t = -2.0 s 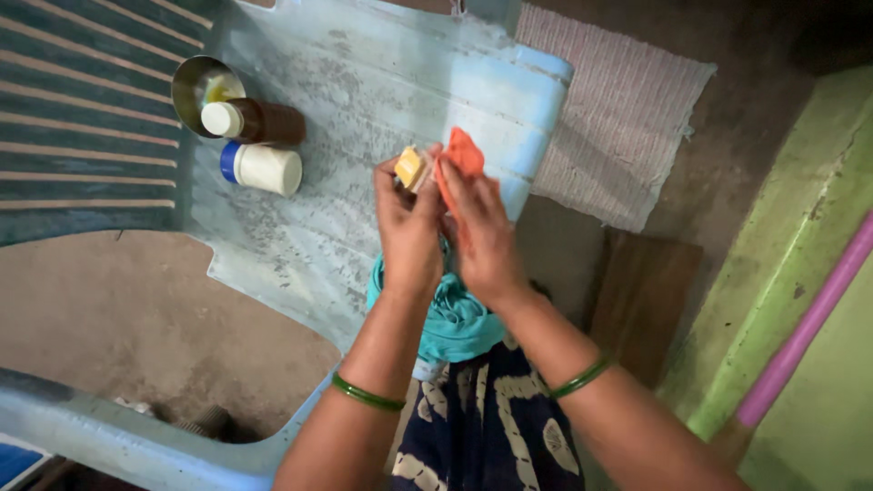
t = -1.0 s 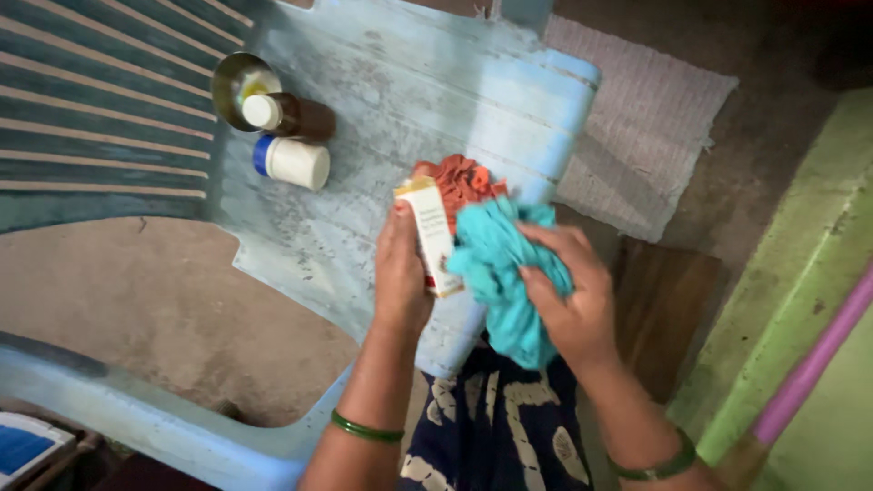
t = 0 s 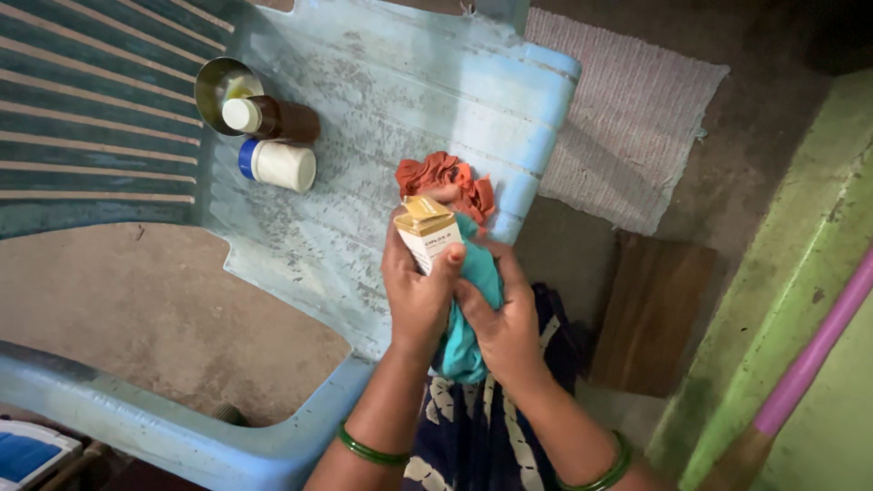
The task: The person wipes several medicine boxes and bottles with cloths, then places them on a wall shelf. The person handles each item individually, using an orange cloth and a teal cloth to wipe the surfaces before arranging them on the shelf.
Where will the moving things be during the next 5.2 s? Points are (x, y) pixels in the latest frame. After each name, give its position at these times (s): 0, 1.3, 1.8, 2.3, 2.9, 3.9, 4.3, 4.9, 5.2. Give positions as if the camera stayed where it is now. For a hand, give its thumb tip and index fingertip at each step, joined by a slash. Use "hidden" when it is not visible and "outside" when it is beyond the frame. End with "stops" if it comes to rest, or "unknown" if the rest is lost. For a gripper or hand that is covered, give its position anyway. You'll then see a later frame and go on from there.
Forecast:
white and gold medicine box: (431, 236) (347, 242) (405, 241) (611, 245) hidden hidden hidden hidden hidden
teal cloth: (469, 300) (407, 298) (456, 290) hidden hidden hidden hidden hidden hidden
left hand: (454, 249)/(440, 199) (383, 247)/(361, 212) (453, 251)/(434, 205) (657, 181)/(658, 261) unknown
right hand: (457, 282)/(465, 246) (413, 301)/(422, 254) (425, 297)/(412, 246) (774, 381)/(794, 306) unknown

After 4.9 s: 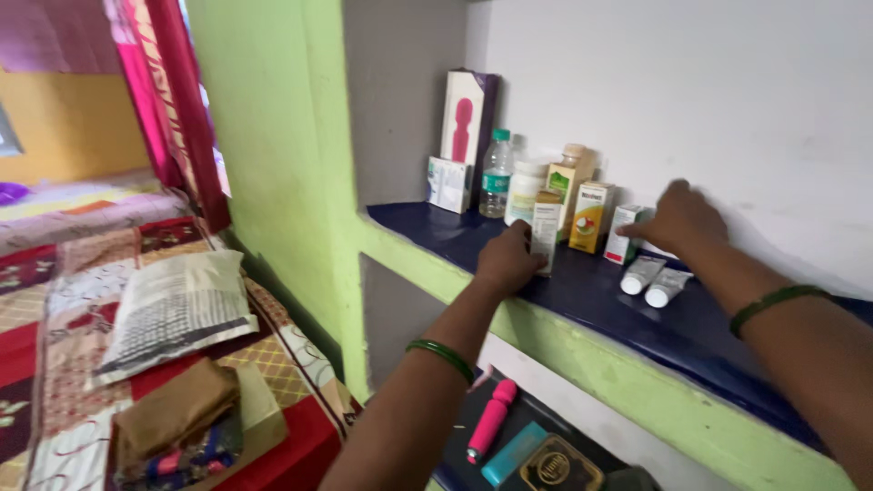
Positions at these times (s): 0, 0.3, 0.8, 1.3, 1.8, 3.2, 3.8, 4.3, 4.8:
white and gold medicine box: (546, 233) (544, 230) (549, 225) (554, 227) (590, 213) (584, 192) (589, 204) hidden hidden
orange and white medicine box: (591, 217) (591, 217) (591, 217) (589, 216) (629, 204) (618, 223) (622, 222) stops
small green and white medicine box: (623, 235) (622, 233) (656, 247) (656, 242) stops
left hand: (545, 260)/(528, 237) (544, 262)/(529, 236) (554, 254)/(535, 231) (556, 256)/(540, 233) (581, 239)/(571, 218) (581, 213)/(601, 189) (581, 222)/(599, 201) (600, 203)/(618, 173) (617, 228)/(631, 188)
right hand: (621, 236)/(677, 203) (613, 226)/(644, 192) (633, 231)/(663, 194) (590, 206)/(605, 179) (637, 195)/(650, 167) (619, 212)/(631, 189) (650, 206)/(669, 177) (660, 226)/(673, 223) (651, 226)/(662, 207)

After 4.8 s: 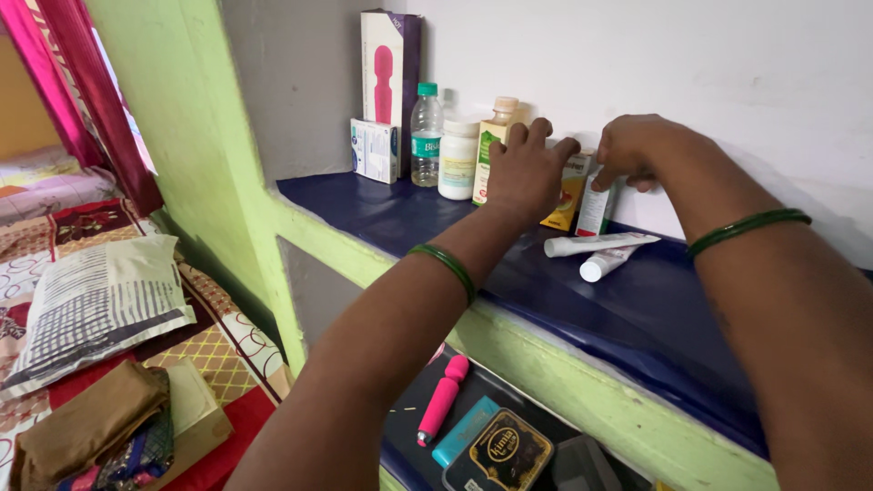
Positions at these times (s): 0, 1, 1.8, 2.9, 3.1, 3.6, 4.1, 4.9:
white ointment tube: (592, 244) (592, 244) (563, 238) (587, 251) (596, 251) (598, 272) hidden hidden
white ointment tube: (607, 261) (607, 261) (595, 262) (624, 280) (631, 281) (637, 284) hidden hidden
left hand: (561, 195)/(574, 148) (437, 293)/(425, 258) (558, 246)/(576, 220) (591, 266)/(583, 235) (591, 267)/(579, 229) (521, 251)/(509, 210) (370, 430)/(332, 383) outside
right hand: (598, 191)/(609, 168) (445, 175)/(438, 169) (608, 275)/(581, 251) (647, 277)/(606, 261) (646, 263)/(604, 247) (568, 196)/(565, 177) (391, 436)/(408, 381) outside

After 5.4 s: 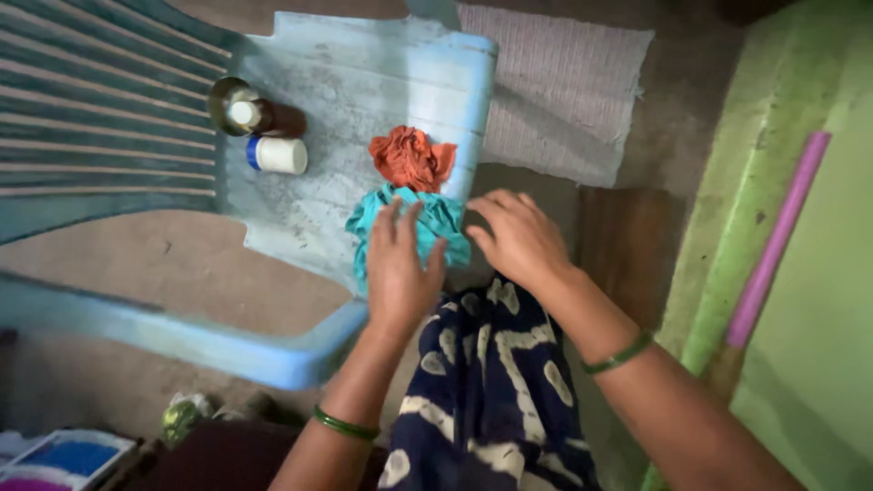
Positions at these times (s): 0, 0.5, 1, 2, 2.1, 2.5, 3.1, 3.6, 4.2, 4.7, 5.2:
orange cloth: (412, 158) (397, 158) (426, 157) (408, 110) (427, 103) (466, 114) (470, 160) (379, 133) (368, 136) stops
teal cloth: (402, 232) (402, 232) (402, 232) (402, 232) (402, 232) (402, 232) (402, 232) (402, 232) (444, 208) (444, 166) (491, 229)
amber oil bottle with white cap: (270, 117) (270, 117) (282, 123) (415, 152) (420, 138) (429, 136) (446, 157) (328, 131) (372, 178) (409, 144) (466, 174)
left hand: (440, 244)/(413, 205) (279, 122)/(221, 130) (278, 118)/(247, 106) (441, 144)/(430, 113) (445, 144)/(420, 106) (425, 135)/(404, 104) (422, 139)/(430, 119) (287, 141)/(301, 108) (333, 159)/(353, 146) (375, 148)/(403, 126) (489, 194)/(457, 146)
right hand: (474, 231)/(472, 205) (416, 178)/(406, 164) (448, 165)/(438, 141) (415, 92)/(410, 87) (433, 86)/(424, 83) (471, 100)/(465, 83) (475, 139)/(454, 130) (378, 165)/(374, 118) (468, 211)/(464, 196) (449, 195)/(464, 150) (499, 190)/(498, 176)

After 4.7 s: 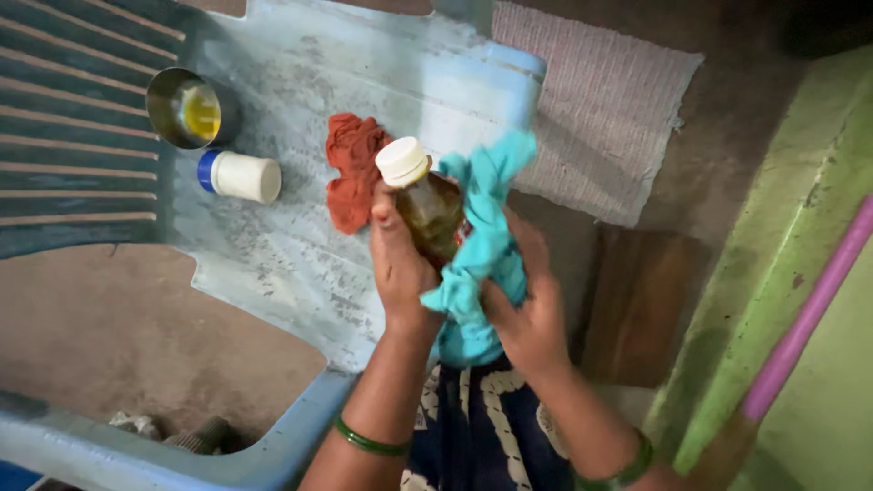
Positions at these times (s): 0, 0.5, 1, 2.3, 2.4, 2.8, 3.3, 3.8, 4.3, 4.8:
teal cloth: (480, 252) (526, 316) (531, 242) (395, 301) (395, 301) (395, 301) (395, 301) hidden hidden hidden
amber oil bottle with white cap: (428, 207) (502, 250) (503, 300) (309, 237) (332, 249) (625, 423) hidden hidden hidden hidden
left hand: (377, 216)/(418, 171) (534, 282)/(494, 208) (512, 305)/(477, 199) (332, 221)/(260, 175) (372, 238)/(295, 184) outside/(604, 327) unknown
right hand: (478, 282)/(503, 213) (534, 256)/(530, 230) (530, 263)/(540, 218) (417, 289)/(419, 248) (446, 286)/(447, 235) (578, 458)/(678, 331) unknown

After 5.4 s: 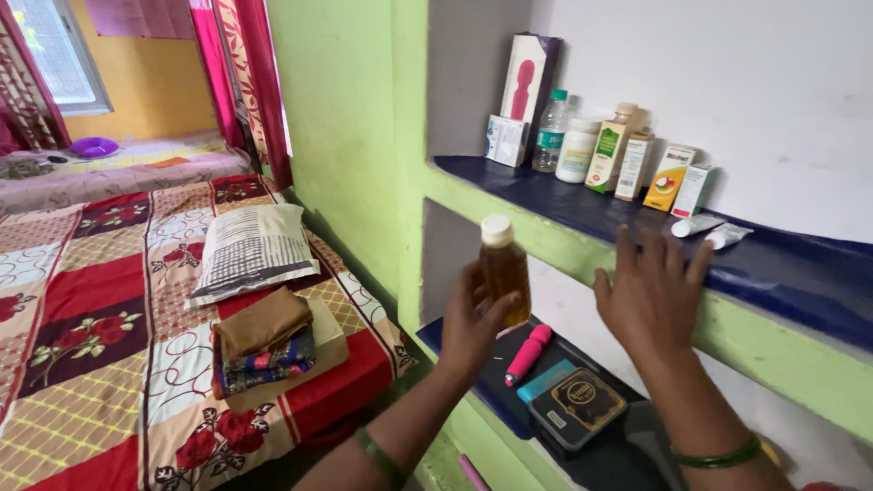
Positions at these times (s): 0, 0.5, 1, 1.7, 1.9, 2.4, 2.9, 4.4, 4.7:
amber oil bottle with white cap: (505, 274) (605, 176) (709, 183) (696, 192) (668, 190) (679, 191) (682, 190) (808, 205) (819, 205)
left hand: (515, 298)/(489, 263) (620, 201)/(585, 168) (715, 206)/(685, 176) (709, 216)/(665, 182) (685, 210)/(639, 186) (692, 215)/(651, 190) (692, 216)/(651, 188) (823, 236)/(756, 197) (788, 245)/(759, 204)
right hand: (600, 275)/(627, 230) (601, 291)/(622, 243) (673, 294)/(700, 259) (727, 311)/(752, 294) (765, 263)/(787, 280) (688, 241)/(692, 209) (724, 214)/(710, 195) (850, 301)/(844, 304) (843, 296)/(843, 304)

